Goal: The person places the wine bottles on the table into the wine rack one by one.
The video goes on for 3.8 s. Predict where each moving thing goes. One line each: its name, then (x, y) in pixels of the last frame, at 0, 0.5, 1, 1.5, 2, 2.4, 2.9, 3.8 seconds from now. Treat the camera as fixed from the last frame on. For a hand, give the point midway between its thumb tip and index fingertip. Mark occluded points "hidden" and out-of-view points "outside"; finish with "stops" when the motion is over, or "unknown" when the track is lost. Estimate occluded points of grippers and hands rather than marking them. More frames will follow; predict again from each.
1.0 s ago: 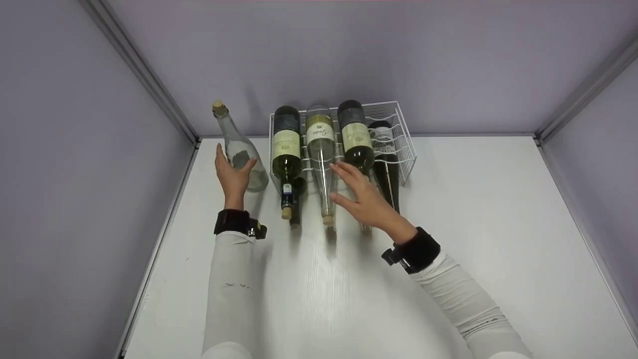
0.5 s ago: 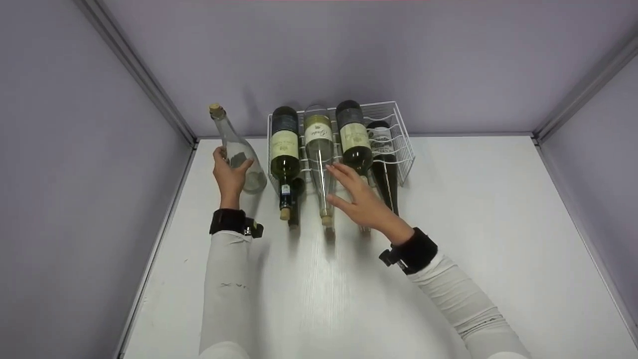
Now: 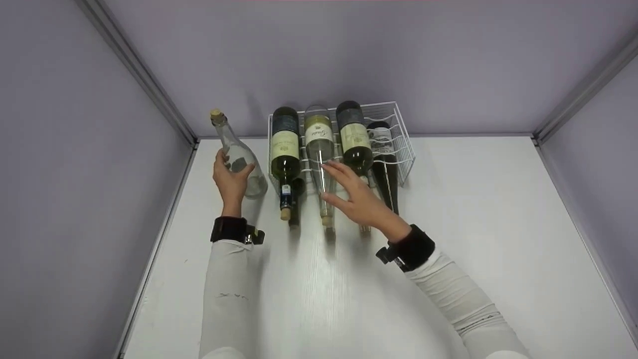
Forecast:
clear wine bottle with black label: (239, 158) (245, 162) (252, 161) (258, 163) (265, 162) (269, 155) (281, 148) (322, 141)
left hand: (237, 155) (243, 162) (250, 162) (261, 164) (272, 166) (284, 165) (295, 162) (326, 171)
right hand: (320, 179) (315, 181) (310, 179) (308, 173) (309, 181) (310, 186) (317, 180) (346, 177)

